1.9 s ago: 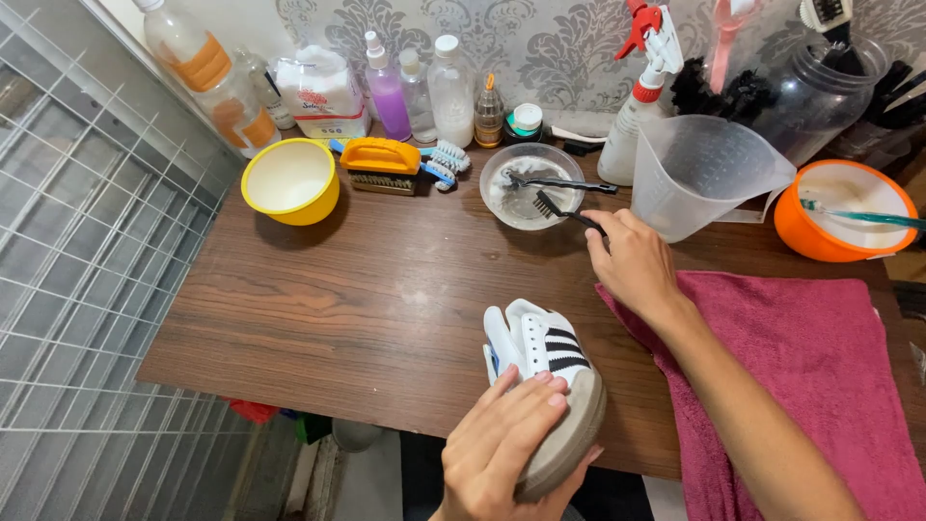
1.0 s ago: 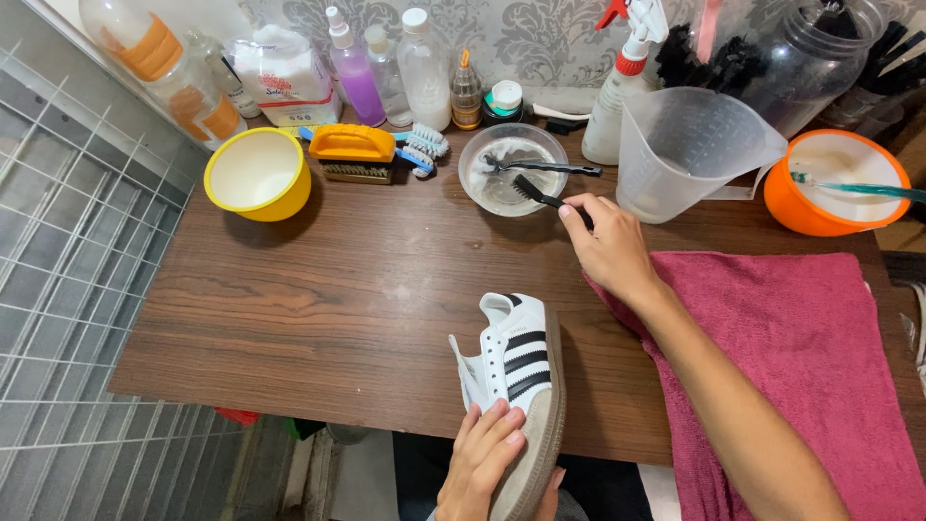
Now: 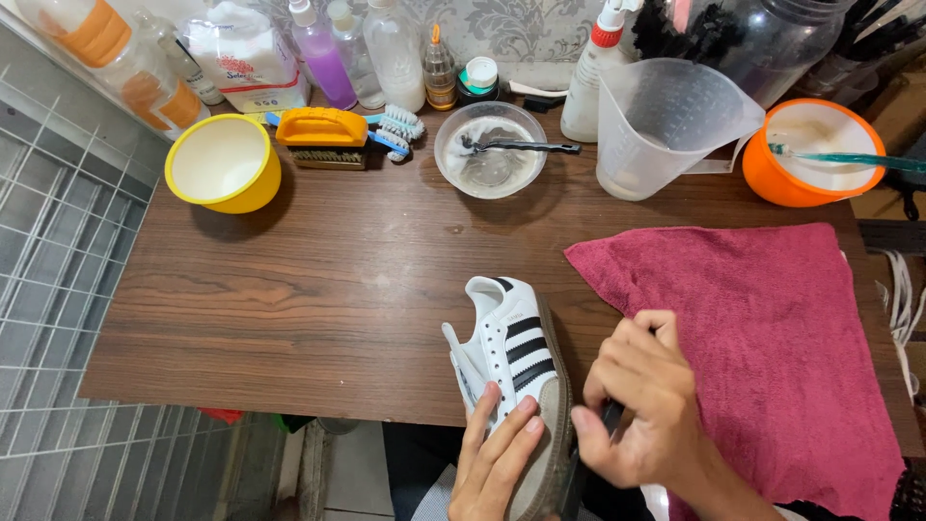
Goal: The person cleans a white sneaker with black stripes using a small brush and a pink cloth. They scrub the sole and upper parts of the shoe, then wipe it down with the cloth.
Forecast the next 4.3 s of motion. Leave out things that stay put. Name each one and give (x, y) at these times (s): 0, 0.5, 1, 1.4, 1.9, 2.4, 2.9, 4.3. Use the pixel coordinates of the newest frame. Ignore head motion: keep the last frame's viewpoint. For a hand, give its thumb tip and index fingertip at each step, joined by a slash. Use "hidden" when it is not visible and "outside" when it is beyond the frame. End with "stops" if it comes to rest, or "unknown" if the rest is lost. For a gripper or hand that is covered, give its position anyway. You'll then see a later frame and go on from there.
small black scrubbing brush: (596, 441) (601, 379) (596, 435) (604, 369) (603, 430) (615, 395) (620, 387) (601, 394)
left hand: (551, 515)/(538, 424) (564, 458)/(536, 427) (561, 507)/(539, 429) (566, 462)/(538, 432) (564, 486)/(547, 429) (574, 458)/(544, 425) (577, 445)/(517, 409) (558, 431)/(480, 398)
right hand: (574, 398)/(605, 416) (596, 330)/(615, 353) (578, 396)/(599, 408) (596, 332)/(609, 349) (588, 390)/(609, 408) (610, 352)/(625, 374) (618, 340)/(636, 365) (609, 344)/(620, 380)

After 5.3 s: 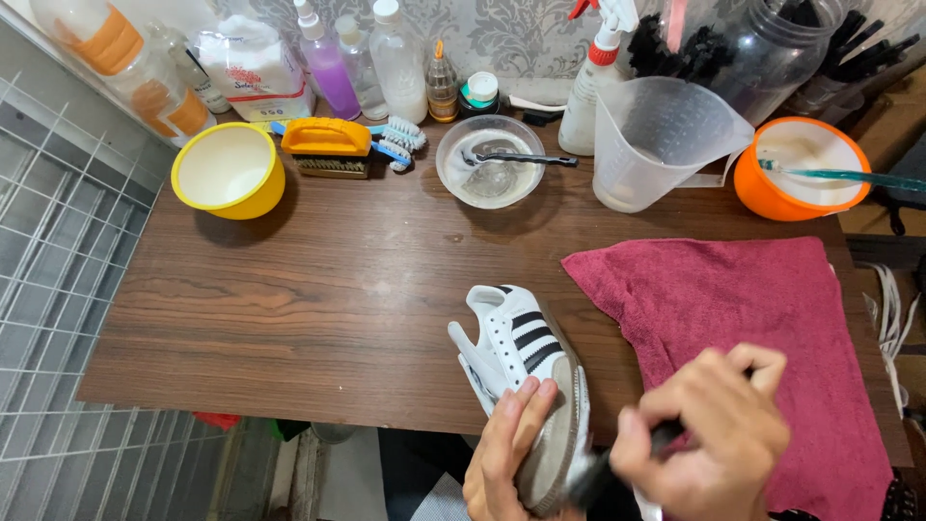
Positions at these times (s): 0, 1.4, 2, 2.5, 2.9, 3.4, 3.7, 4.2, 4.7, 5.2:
white sneaker with black stripes: (530, 373) (512, 387) (500, 395) (492, 398) (488, 398) (477, 393) stops
small black scrubbing brush: (622, 460) (604, 396) (580, 369) (569, 350) (561, 368) (547, 323) (540, 359) (549, 315) (543, 320) (535, 332)
left hand: (570, 493)/(517, 404) (558, 465)/(493, 447) (545, 490)/(498, 455) (533, 495)/(471, 472) (523, 497)/(473, 460) (455, 497)/(462, 455) (436, 482)/(452, 448) (487, 487)/(452, 449) unknown
right hand: (629, 393)/(645, 430) (609, 351)/(628, 388) (580, 345)/(596, 375) (572, 325)/(587, 351) (555, 338)/(579, 360) (552, 290)/(568, 310) (542, 315)/(559, 336) (550, 294)/(564, 315) (546, 288)/(561, 304) (537, 289)/(551, 306)

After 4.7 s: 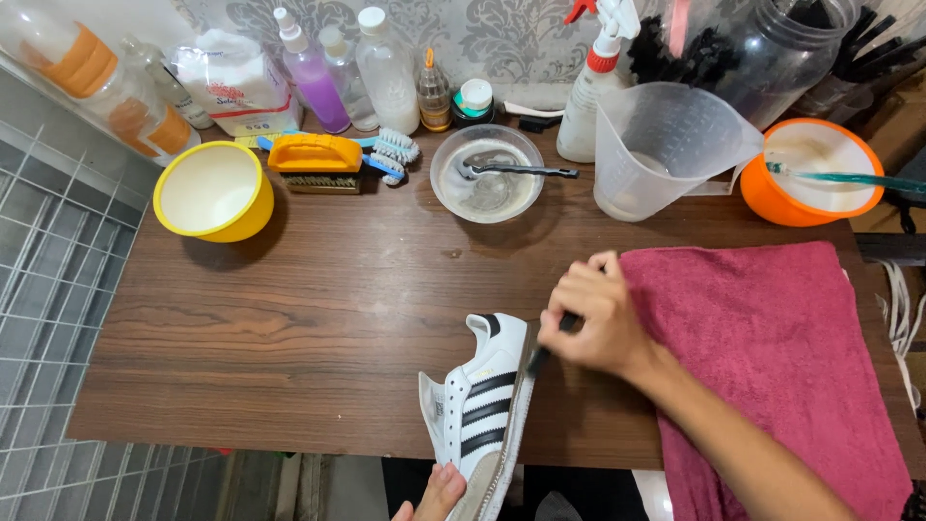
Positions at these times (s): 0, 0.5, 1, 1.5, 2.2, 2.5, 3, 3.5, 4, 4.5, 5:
white sneaker with black stripes: (477, 412) (478, 408) (475, 410) (475, 414) (475, 421) (475, 421) (477, 418) (502, 421) (540, 388) (566, 361) (580, 356)
small black scrubbing brush: (548, 344) (540, 357) (551, 331) (554, 309) (551, 310) (554, 305) (552, 323) (564, 377) (611, 371) (668, 361) (704, 349)
right hand: (550, 309)/(567, 328) (540, 311)/(556, 329) (551, 289)/(568, 308) (553, 286)/(569, 302) (546, 290)/(563, 308) (552, 285)/(568, 305) (549, 302)/(567, 322) (555, 341)/(580, 366) (610, 318)/(635, 353) (684, 299)/(705, 345) (737, 303)/(755, 349)

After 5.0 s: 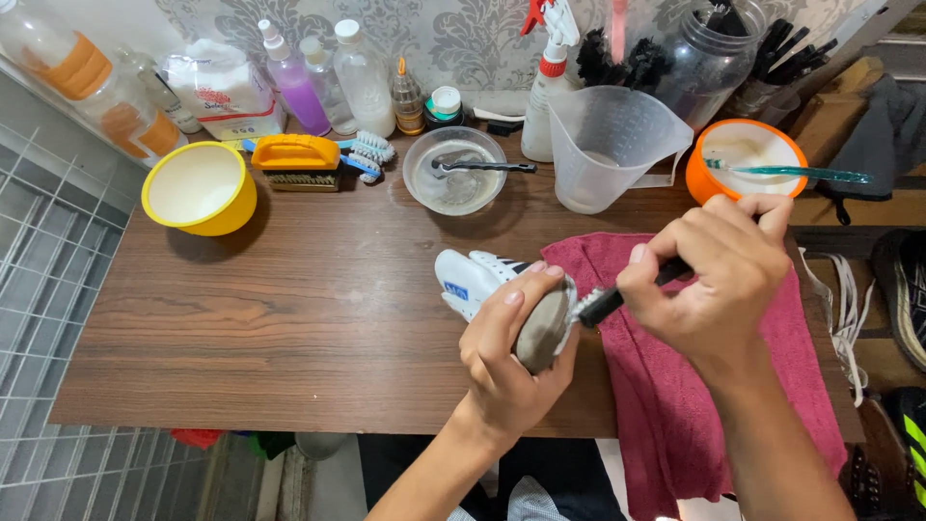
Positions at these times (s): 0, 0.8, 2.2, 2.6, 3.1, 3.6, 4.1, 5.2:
white sneaker with black stripes: (514, 300) (519, 292) (525, 278) (513, 271) (499, 266) (492, 257) (501, 263) (488, 270)
small black scrubbing brush: (619, 294) (625, 259) (600, 286) (613, 238) (576, 244) (591, 209) (601, 239) (572, 256)
left hand: (567, 307)/(522, 298) (570, 276)/(520, 251) (590, 267)/(531, 245) (565, 254)/(515, 232) (554, 256)/(483, 217) (554, 239)/(478, 189) (567, 248)/(484, 201) (558, 297)/(508, 216)
right hand: (642, 253)/(659, 292) (644, 212)/(661, 248) (633, 209)/(652, 239) (635, 199)/(650, 233) (605, 199)/(624, 243) (606, 173)/(621, 213) (605, 200)/(624, 240) (606, 203)/(623, 244)

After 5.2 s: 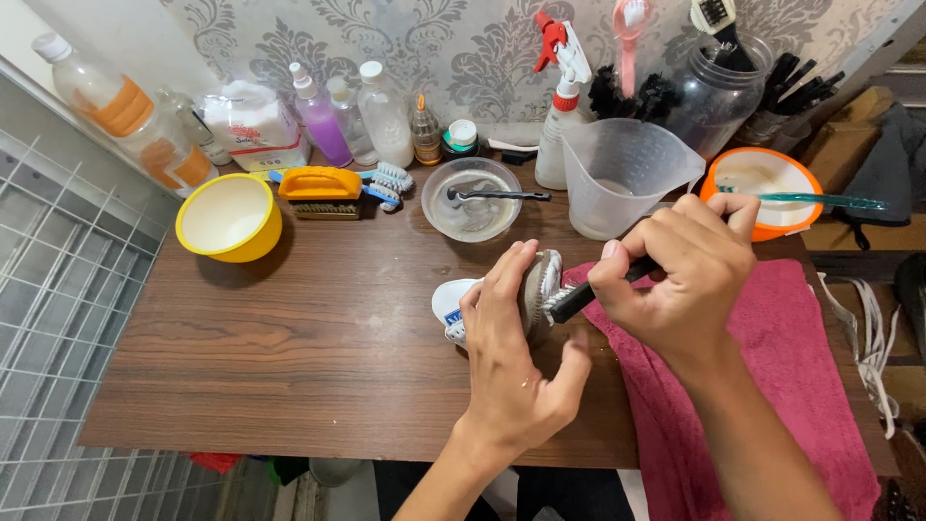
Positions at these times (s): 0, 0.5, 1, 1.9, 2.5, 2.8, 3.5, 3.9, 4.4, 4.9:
white sneaker with black stripes: (506, 301) (528, 296) (496, 366) (510, 355) (451, 357) (452, 361) (490, 327) (537, 349) (500, 354) (489, 411)
small black scrubbing brush: (590, 291) (597, 288) (650, 329) (681, 337) (492, 214) (498, 206) stops
pink cloth: (738, 384) (738, 384) (738, 384) (738, 384) (738, 384) (738, 384) (609, 361) (648, 364) (555, 424) (563, 402)
left hand: (576, 327)/(526, 250) (557, 320)/(551, 246) (578, 395)/(581, 327) (587, 371)/(581, 304) (461, 374)/(410, 329) (472, 384)/(432, 339) (588, 336)/(596, 293) (584, 376)/(575, 322) (548, 423)/(541, 374) (505, 503)/(476, 476)
right hand: (620, 237)/(638, 276) (615, 238)/(633, 284) (659, 295)/(673, 333) (682, 308)/(682, 339) (521, 229)/(506, 210) (551, 258)/(559, 237) (571, 399)/(568, 361) (693, 346)/(674, 331) (597, 412)/(576, 393) (582, 402)/(571, 377)

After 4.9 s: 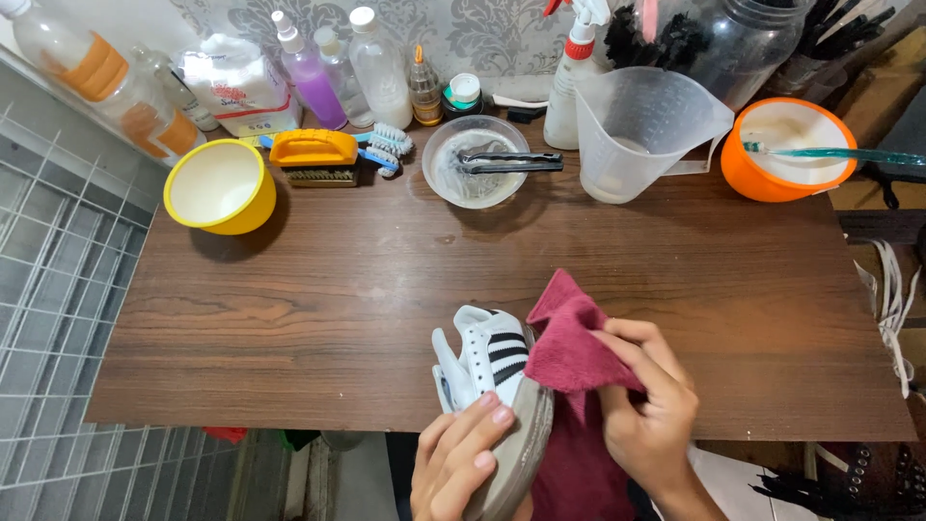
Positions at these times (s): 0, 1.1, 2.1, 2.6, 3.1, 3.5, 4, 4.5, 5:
white sneaker with black stripes: (499, 391) (472, 403) (465, 406) (463, 401) (465, 402) (465, 398) (475, 389) (511, 338) (510, 296)
pink cloth: (576, 376) (563, 414) (569, 380) (577, 385) (581, 387) (578, 403) (582, 394) (647, 416) (591, 361)
left hand: (518, 485)/(486, 458) outside/(433, 497) (446, 497)/(424, 466) (472, 508)/(416, 490) (468, 494)/(418, 490) (465, 494)/(417, 483) (493, 464)/(453, 460) (563, 383)/(540, 349) (540, 314)/(516, 255)
right hand: (595, 377)/(584, 351) (526, 468)/(512, 436) (555, 357)/(541, 328) (569, 383)/(557, 384) (577, 339)/(586, 377) (606, 381)/(579, 382) (557, 420)/(534, 375) (580, 405)/(599, 363) (658, 342)/(613, 294)

